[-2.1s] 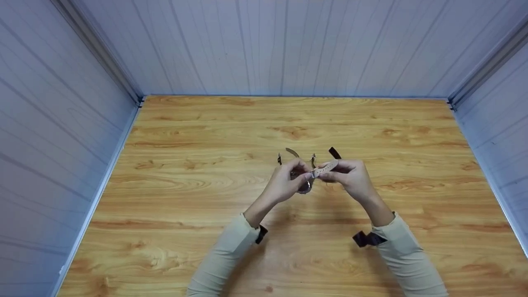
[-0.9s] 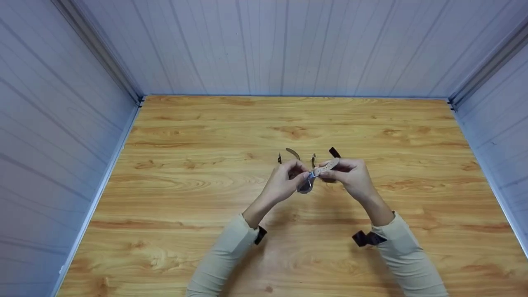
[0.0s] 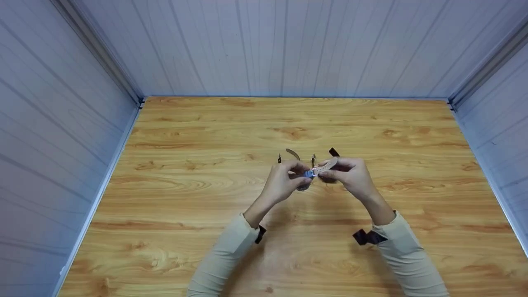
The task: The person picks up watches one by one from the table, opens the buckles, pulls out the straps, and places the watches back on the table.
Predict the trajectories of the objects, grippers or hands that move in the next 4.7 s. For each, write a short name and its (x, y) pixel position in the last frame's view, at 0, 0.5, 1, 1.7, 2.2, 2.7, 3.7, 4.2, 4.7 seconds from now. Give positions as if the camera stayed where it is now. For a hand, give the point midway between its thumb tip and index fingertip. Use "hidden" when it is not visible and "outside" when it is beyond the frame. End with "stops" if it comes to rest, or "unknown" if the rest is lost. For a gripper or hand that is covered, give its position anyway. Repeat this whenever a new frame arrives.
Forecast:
left hand: (308, 174) (307, 173) (308, 171) (307, 170) (307, 171) (308, 170) (304, 167) (302, 166) (299, 166)

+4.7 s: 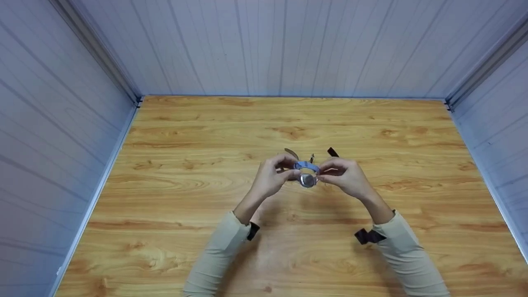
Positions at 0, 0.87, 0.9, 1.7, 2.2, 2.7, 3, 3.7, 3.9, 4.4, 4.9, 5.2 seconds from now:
watch with light blue strap: (308, 177) (304, 178) (304, 178) (301, 185) (300, 186) (298, 185) (295, 184) (282, 183) (279, 183) (269, 185) (262, 187) (260, 189)
left hand: (298, 166) (289, 161) (288, 162) (284, 164) (283, 166) (281, 164) (277, 164) (263, 165) (260, 165) (252, 166) (244, 169) (241, 171)
right hand: (315, 172) (315, 168) (315, 168) (311, 168) (310, 168) (308, 167) (305, 165) (292, 165) (288, 165) (279, 165) (271, 168) (267, 170)

